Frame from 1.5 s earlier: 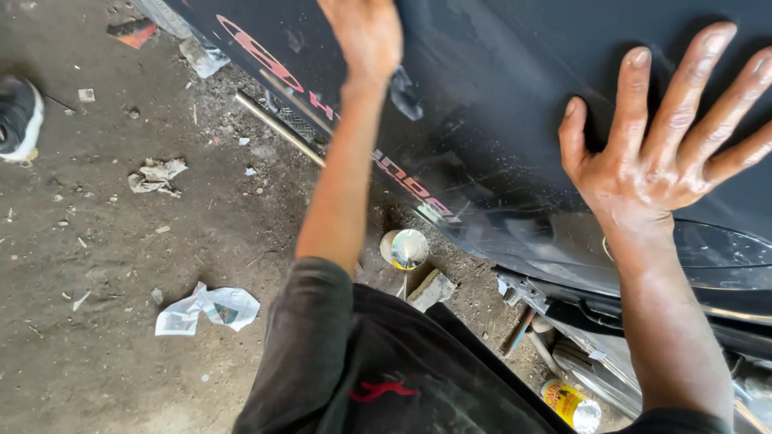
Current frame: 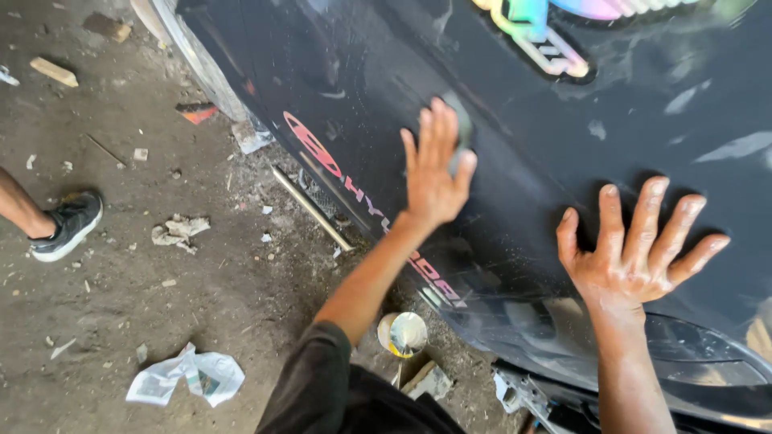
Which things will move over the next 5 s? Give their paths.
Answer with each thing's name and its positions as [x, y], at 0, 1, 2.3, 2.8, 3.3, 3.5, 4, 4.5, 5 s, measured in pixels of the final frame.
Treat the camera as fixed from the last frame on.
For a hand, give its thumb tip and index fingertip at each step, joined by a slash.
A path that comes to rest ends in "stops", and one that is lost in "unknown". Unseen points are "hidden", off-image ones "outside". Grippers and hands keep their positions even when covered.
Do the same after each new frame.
gray-green sandpaper piece: [455, 129] [406, 80] [536, 231] [455, 138] [399, 94] [489, 183] [420, 103] [398, 100] [423, 152]
left hand: [479, 161]/[456, 118] [440, 98]/[403, 61] [550, 230]/[523, 185] [499, 167]/[467, 125] [441, 114]/[397, 91] [497, 166]/[456, 131] [469, 133]/[432, 92] [465, 137]/[430, 96] [474, 168]/[425, 130]
right hand: [577, 221]/[614, 183] [584, 225]/[617, 199] [668, 307]/[707, 299] [678, 316]/[718, 316] [684, 313]/[733, 322] [687, 313]/[732, 316] [689, 316]/[747, 322] [652, 313]/[713, 320] [647, 331]/[714, 335]

